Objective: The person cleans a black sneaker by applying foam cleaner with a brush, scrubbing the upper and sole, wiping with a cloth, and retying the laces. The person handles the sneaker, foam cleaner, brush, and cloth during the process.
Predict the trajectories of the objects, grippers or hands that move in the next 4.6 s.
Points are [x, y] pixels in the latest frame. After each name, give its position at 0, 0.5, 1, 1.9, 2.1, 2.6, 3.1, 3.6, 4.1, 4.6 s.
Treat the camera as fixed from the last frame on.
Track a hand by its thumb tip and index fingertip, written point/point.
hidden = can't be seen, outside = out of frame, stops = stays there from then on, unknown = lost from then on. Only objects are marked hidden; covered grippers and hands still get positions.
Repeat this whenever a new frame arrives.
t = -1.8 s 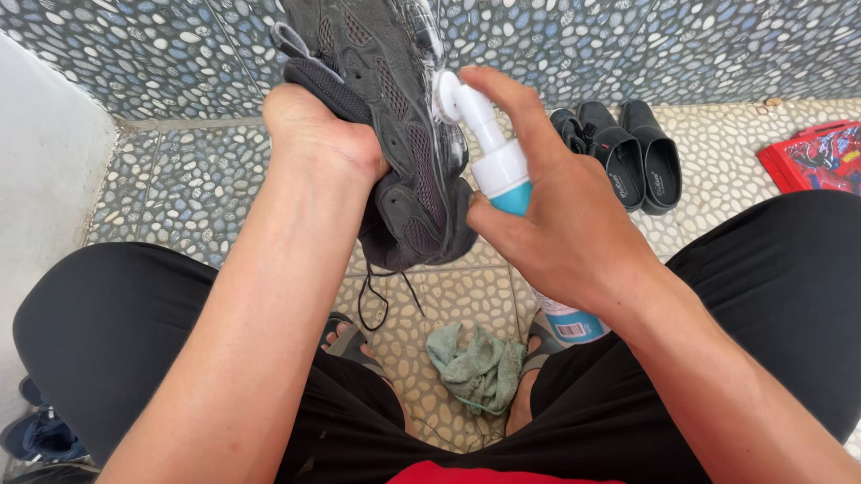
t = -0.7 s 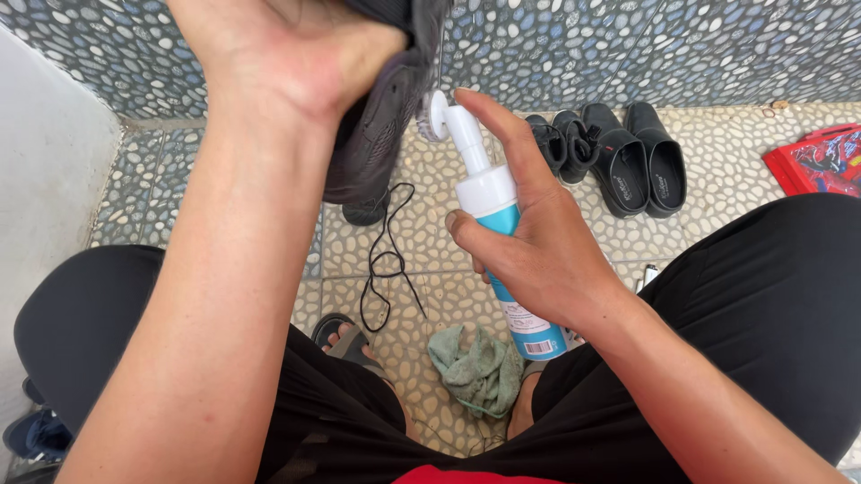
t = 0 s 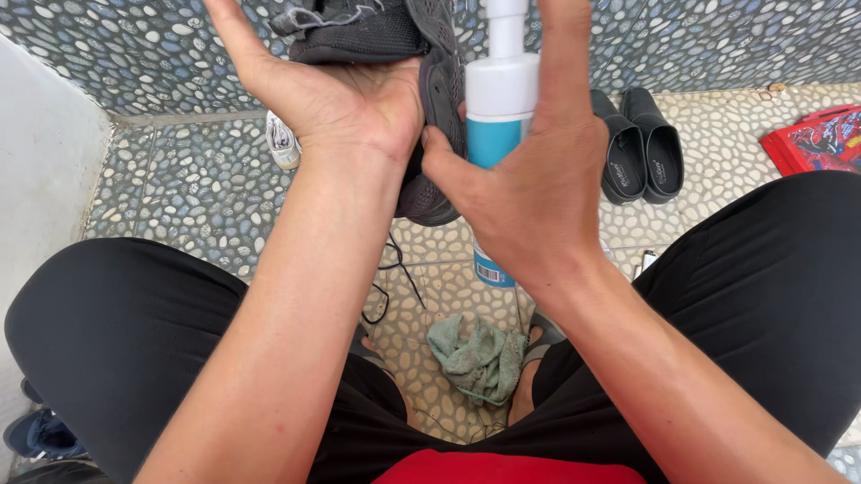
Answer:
black sneaker: [424, 67] [415, 124] [409, 171] [407, 203] [397, 211] [400, 206] [391, 208] [395, 178] [402, 186] [403, 201]
blue foam cleaner bottle with white brush head: [498, 134] [484, 163] [587, 208] [570, 200] [581, 206] [595, 168] [562, 223] [563, 237] [549, 203] [563, 220]
left hand: [212, 4]/outside [359, 52]/[442, 57] [374, 79]/[401, 88] [397, 126]/[417, 132] [397, 122]/[419, 135] [395, 125]/[420, 140] [391, 115]/[404, 130] [388, 111]/[401, 122] [390, 107]/[408, 119] [403, 127]/[424, 141]
right hand: [450, 146]/[548, 21] [462, 184]/[501, 61] [542, 232]/[474, 106] [528, 227]/[458, 122] [538, 220]/[458, 107] [562, 201]/[501, 96] [518, 257]/[421, 151] [521, 260]/[445, 157] [513, 250]/[437, 140] [515, 243]/[423, 127]

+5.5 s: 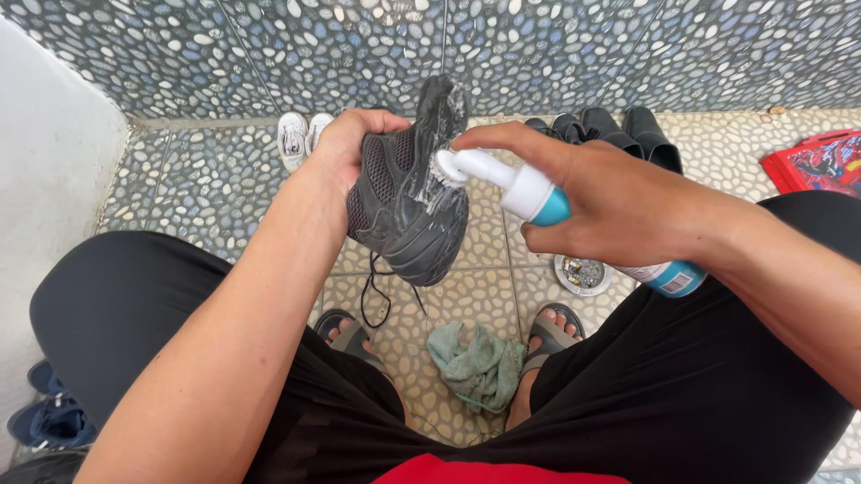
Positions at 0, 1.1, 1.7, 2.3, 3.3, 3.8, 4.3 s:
black sneaker: [410, 188] [401, 179] [410, 147] [435, 141] [347, 81] [393, 85] [365, 77]
blue foam cleaner bottle with white brush head: [565, 212] [561, 245] [526, 229] [523, 214] [557, 212] [562, 221] [545, 196]
left hand: [399, 120]/[412, 126] [386, 126]/[399, 133] [347, 92]/[398, 98] [413, 91]/[450, 104] [423, 74]/[431, 87] [444, 86]/[444, 104] [400, 60]/[401, 66]
right hand: [522, 263]/[442, 161] [513, 282]/[429, 185] [491, 227]/[500, 108] [497, 214]/[526, 92] [522, 206]/[524, 82] [522, 215]/[503, 97] [500, 194]/[492, 63]

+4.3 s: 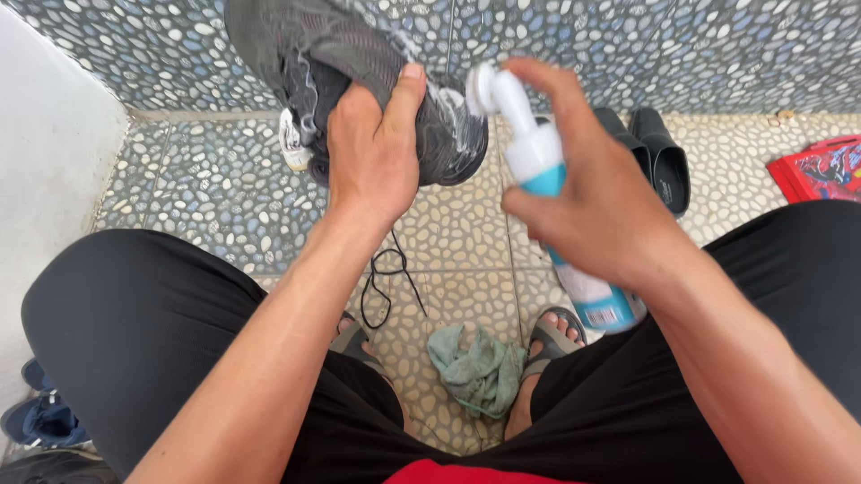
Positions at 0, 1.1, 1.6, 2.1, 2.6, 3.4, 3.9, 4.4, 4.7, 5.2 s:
black sneaker: [370, 74] [443, 148] [414, 139] [412, 127] [420, 135] [413, 140] [420, 152] [420, 163] [418, 141] [422, 150]
blue foam cleaner bottle with white brush head: [552, 199] [550, 218] [507, 227] [516, 218] [538, 230] [511, 218] [522, 226] [523, 241] [510, 219] [517, 222]
left hand: [406, 57]/[406, 63] [381, 126]/[420, 104] [379, 150]/[409, 109] [375, 146]/[403, 107] [372, 140]/[397, 106] [377, 147]/[407, 107] [380, 160]/[412, 120] [378, 156]/[415, 108] [377, 150]/[417, 111] [378, 131]/[410, 118]
right hand: [505, 196]/[500, 63] [504, 199]/[541, 79] [483, 217]/[508, 103] [474, 205]/[510, 81] [484, 199]/[506, 109] [483, 222]/[502, 101] [483, 221]/[499, 93] [479, 224]/[490, 96] [477, 224]/[493, 93] [499, 222]/[507, 100]

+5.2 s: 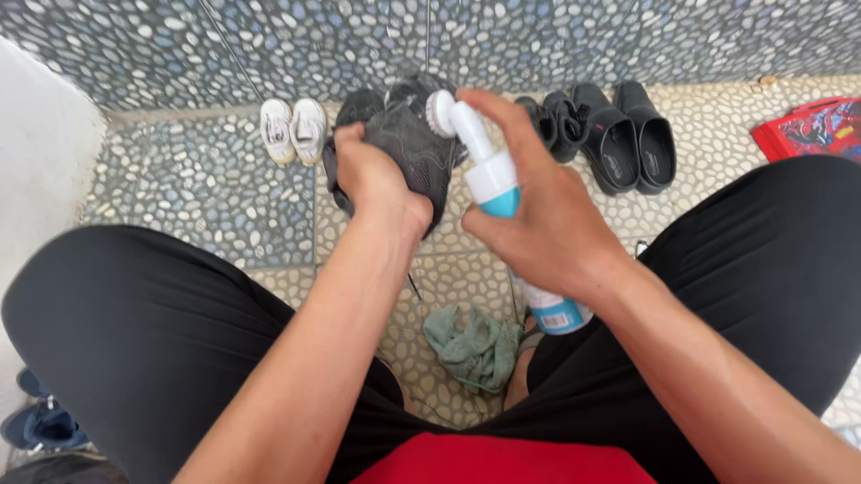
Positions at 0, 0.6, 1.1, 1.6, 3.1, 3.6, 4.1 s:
black sneaker: [410, 148] [397, 150] [379, 186] [370, 194] [421, 211] [405, 217] [441, 204]
blue foam cleaner bottle with white brush head: [506, 212] [545, 221] [548, 236] [568, 216] [583, 231] [563, 223] [596, 212]
left hand: [365, 130]/[396, 116] [383, 81]/[409, 127] [402, 98]/[416, 140] [387, 92]/[411, 117] [391, 73]/[428, 110] [413, 131]/[401, 192] [430, 233]/[427, 225]
right hand: [489, 214]/[490, 93] [500, 240]/[460, 121] [516, 247]/[453, 136] [516, 223]/[464, 96] [522, 235]/[468, 116] [526, 232]/[481, 128] [520, 242]/[466, 122]

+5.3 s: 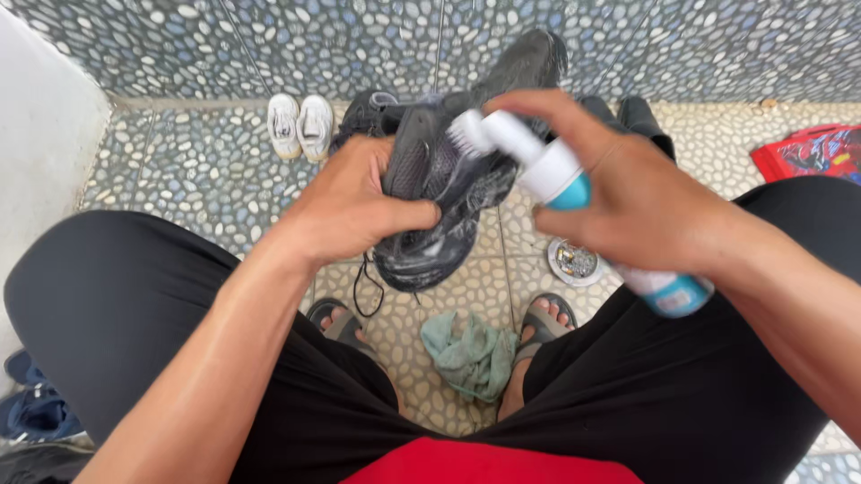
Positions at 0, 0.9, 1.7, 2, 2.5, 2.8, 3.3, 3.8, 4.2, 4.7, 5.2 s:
black sneaker: [455, 168] [445, 191] [460, 178] [440, 192] [431, 176] [435, 192] [433, 191] [440, 185] [432, 199] stops
blue foam cleaner bottle with white brush head: [585, 208] [582, 244] [608, 191] [594, 234] [631, 165] [540, 217] [548, 217] [584, 192] [556, 223] [598, 89] [586, 128]
left hand: [439, 203]/[449, 181] [439, 221]/[440, 205] [435, 216]/[433, 207] [436, 218]/[442, 198] [442, 194]/[445, 182] [439, 193]/[442, 177] [428, 214]/[430, 197] [418, 231]/[422, 214] [425, 229]/[425, 216] stops
right hand: [541, 216]/[500, 100] [550, 236]/[498, 135] [543, 207]/[496, 86] [535, 221]/[476, 95] [520, 211]/[543, 47] [526, 200]/[591, 28] [509, 210]/[561, 62] [512, 233]/[511, 171] [513, 223]/[513, 186] [619, 77]/[582, 71] [636, 75]/[573, 88]

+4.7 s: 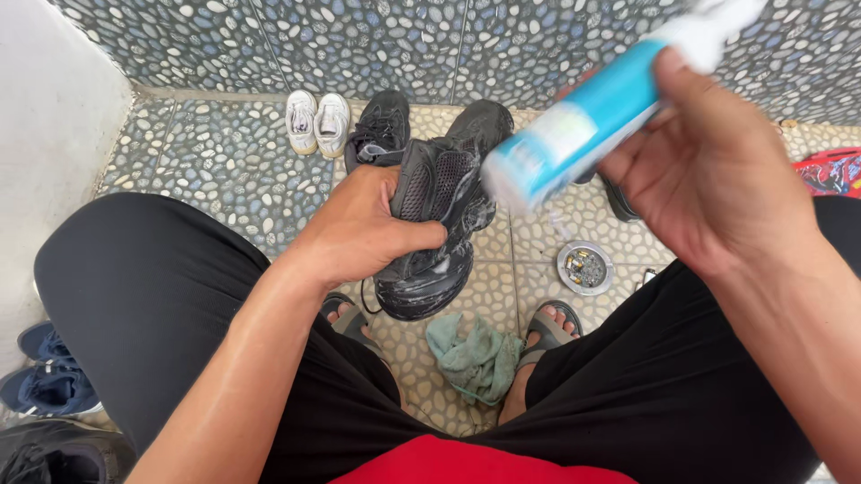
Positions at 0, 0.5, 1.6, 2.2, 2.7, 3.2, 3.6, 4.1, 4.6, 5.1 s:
black sneaker: [441, 204] [445, 201] [469, 188] [503, 187] [510, 200] [484, 181] [476, 190] [472, 217] [470, 222] [440, 181]
blue foam cleaner bottle with white brush head: [619, 97] [605, 135] [586, 194] [632, 129] [637, 141] [571, 168] [573, 145] [552, 162] [548, 197] [554, 257]
left hand: [435, 234]/[438, 218] [436, 231]/[438, 223] [472, 252]/[471, 218] [502, 249]/[504, 214] [502, 259]/[504, 222] [475, 247]/[482, 203] [479, 239]/[483, 193] [473, 256]/[478, 217] [478, 251]/[475, 202] [354, 116]/[444, 149]
right hand: [641, 85]/[602, 78] [660, 84]/[593, 95] [535, 176]/[550, 203] [543, 130]/[597, 136] [530, 130]/[604, 127] [510, 141]/[577, 178] [502, 151]/[555, 192] [498, 153]/[561, 202] [477, 165]/[539, 218] [526, 226]/[546, 200]

